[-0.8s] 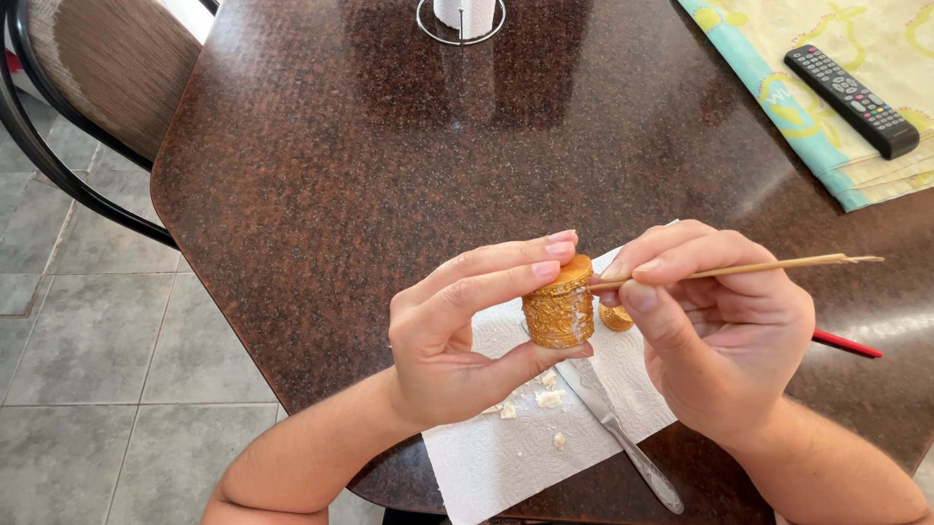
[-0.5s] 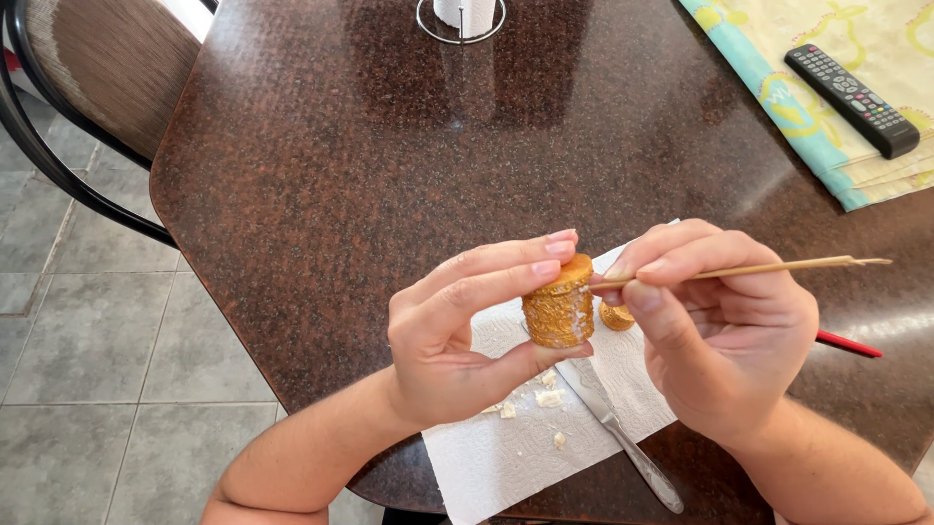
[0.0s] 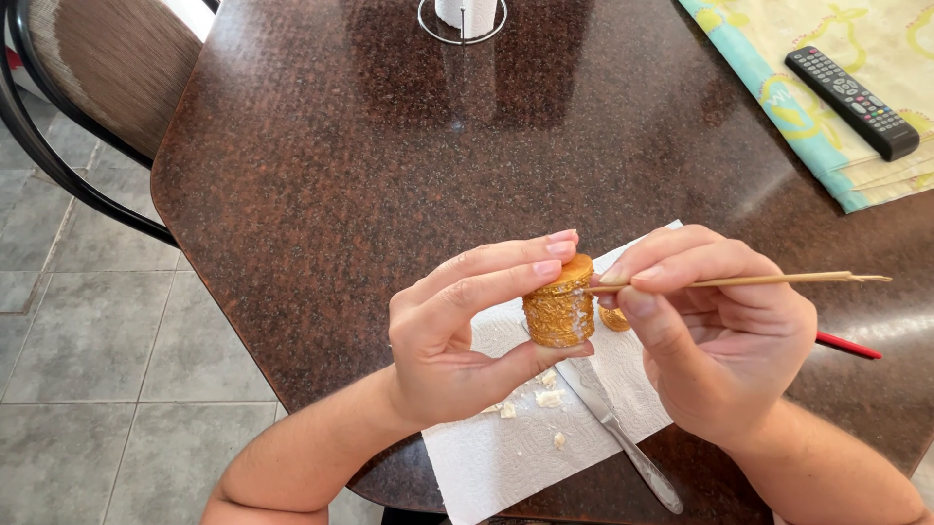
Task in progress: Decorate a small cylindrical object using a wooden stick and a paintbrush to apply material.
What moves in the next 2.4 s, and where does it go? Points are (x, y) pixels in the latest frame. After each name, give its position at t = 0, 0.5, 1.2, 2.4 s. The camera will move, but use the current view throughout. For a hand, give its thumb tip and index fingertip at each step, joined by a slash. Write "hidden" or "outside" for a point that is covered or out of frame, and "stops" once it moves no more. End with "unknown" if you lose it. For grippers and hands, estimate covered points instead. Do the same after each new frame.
small golden textured cylinder: (558, 303) (554, 301) (553, 285) (564, 281)
thin wooden stick: (737, 281) (740, 277) (612, 347) (565, 402)
left hand: (582, 352)/(554, 272) (579, 351)/(551, 271) (572, 318)/(548, 250) (597, 316)/(561, 247)
right hand: (634, 292)/(646, 287) (631, 289)/(649, 286) (585, 366)/(589, 364) (590, 420)/(576, 423)

